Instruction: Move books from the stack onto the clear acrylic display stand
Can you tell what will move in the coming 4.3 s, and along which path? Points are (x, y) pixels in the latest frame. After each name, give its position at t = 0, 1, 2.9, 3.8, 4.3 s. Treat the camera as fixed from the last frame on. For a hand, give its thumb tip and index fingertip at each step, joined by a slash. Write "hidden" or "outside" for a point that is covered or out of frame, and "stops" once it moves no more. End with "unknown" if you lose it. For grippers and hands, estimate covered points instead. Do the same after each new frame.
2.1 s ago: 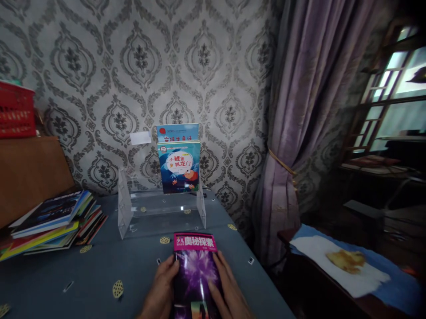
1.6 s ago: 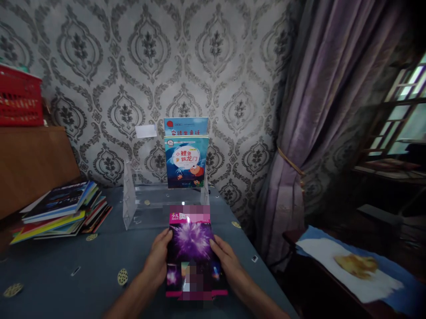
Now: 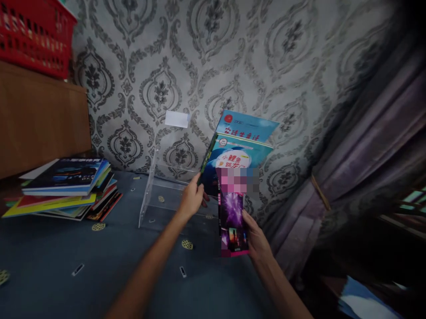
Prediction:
pink and purple book: (233, 213) (241, 179) (227, 186) (223, 193) (223, 193)
left hand: (204, 184)/(202, 173) (211, 180)/(214, 173) unknown
right hand: (238, 211)/(237, 208) (256, 187)/(251, 192) (247, 194)/(242, 191) (245, 196)/(243, 189) (249, 194)/(246, 185)

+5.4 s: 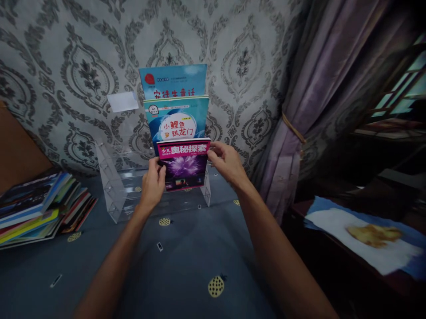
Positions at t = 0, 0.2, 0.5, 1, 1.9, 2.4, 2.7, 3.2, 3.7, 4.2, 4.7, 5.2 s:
dark blue military book: (25, 197) (25, 197) (25, 197) (25, 197) (25, 197) (24, 197) (24, 204) (21, 210) (26, 220) (38, 229) (44, 233) (47, 245)
left hand: (164, 167)/(163, 160) (162, 165)/(163, 161) (166, 166)/(167, 162) (170, 167)/(168, 161) (80, 187)/(74, 180) (57, 205)/(39, 197) (52, 213)/(41, 204) (38, 219)/(40, 212) (41, 221)/(34, 211) (35, 218)/(25, 209) (37, 213)/(24, 210) (41, 222)/(28, 209)
right hand: (207, 152)/(201, 150) (204, 150)/(199, 147) (207, 150)/(202, 149) (208, 152)/(203, 147) (139, 204)/(160, 214) (157, 259)/(165, 269) stops

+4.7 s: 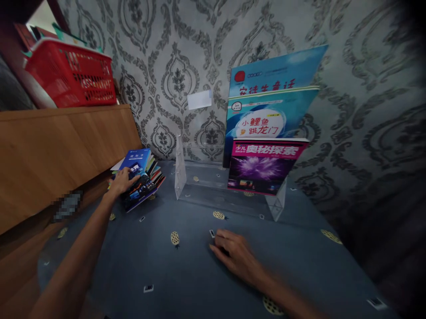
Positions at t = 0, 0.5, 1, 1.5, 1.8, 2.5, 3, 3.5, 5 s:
dark blue military book: (137, 189) (138, 197) (139, 207) (141, 219) (143, 221) (155, 233) (165, 242) (172, 248) (250, 313)
left hand: (139, 175)/(133, 171) (140, 181)/(134, 171) (139, 190)/(136, 179) (141, 206)/(139, 199) (142, 205)/(139, 200) (144, 208)/(145, 207) (151, 214)/(152, 212) (157, 218)/(158, 216) (220, 251)/(225, 243)
right hand: (211, 243)/(220, 257) (211, 243)/(221, 257) (211, 243)/(221, 256) (212, 242)/(220, 256) (213, 242)/(222, 257) (215, 234)/(229, 250) (216, 235)/(231, 250) (235, 248)/(247, 265) (271, 270)/(265, 273)

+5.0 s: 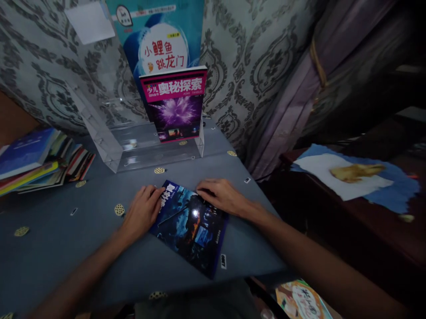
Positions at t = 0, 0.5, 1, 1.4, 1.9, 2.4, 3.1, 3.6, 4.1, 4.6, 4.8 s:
dark blue military book: (188, 224) (206, 221) (209, 216) (208, 214) (211, 217) (208, 217) stops
left hand: (162, 198)/(167, 190) (188, 179)/(187, 176) (181, 181)/(184, 178) (178, 197)/(183, 189) (177, 197)/(182, 191) (178, 198)/(182, 189) (179, 195)/(182, 190) (204, 181)/(209, 182) (208, 184)/(218, 180) (216, 193)/(223, 188) (220, 201)/(227, 197)
right hand: (198, 191)/(195, 195) (208, 177)/(202, 176) (207, 180)/(202, 179) (187, 193)/(173, 184) (183, 193)/(170, 183) (207, 182)/(198, 176) (217, 171)/(212, 169) stops

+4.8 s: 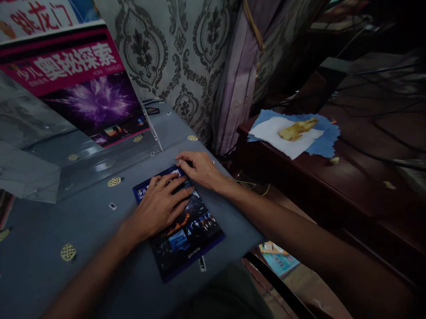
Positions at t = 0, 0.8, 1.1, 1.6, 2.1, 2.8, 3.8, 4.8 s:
dark blue military book: (177, 222) (177, 219) (177, 220) (177, 220) (176, 220) (175, 217) (175, 220) (151, 198)
left hand: (186, 199)/(193, 190) (200, 215)/(206, 203) (205, 228)/(211, 214) (215, 245)/(218, 223) (209, 258)/(222, 236) (172, 294)/(189, 274) (134, 255)/(140, 235) (124, 208)/(121, 181)
right hand: (180, 161)/(172, 160) (180, 161)/(173, 163) (180, 161)/(173, 162) (180, 162)/(172, 161) (179, 162)/(172, 163) (180, 163)/(172, 163) (170, 182)/(166, 176) (156, 182)/(155, 171)

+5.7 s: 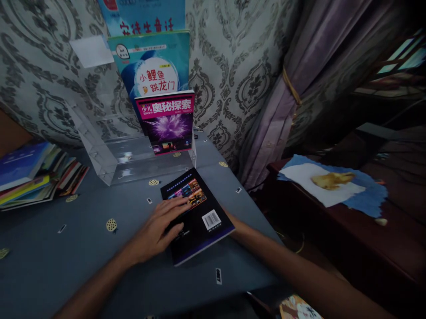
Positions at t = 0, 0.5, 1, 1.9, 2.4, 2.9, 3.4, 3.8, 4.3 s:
left hand: (182, 224)/(192, 205) (182, 228)/(192, 221) (173, 216)/(179, 203) (179, 210)/(182, 201) (201, 195)/(203, 191) (197, 197)/(198, 192) (163, 200)/(173, 192) (155, 209)/(168, 200) (150, 239)/(172, 236)

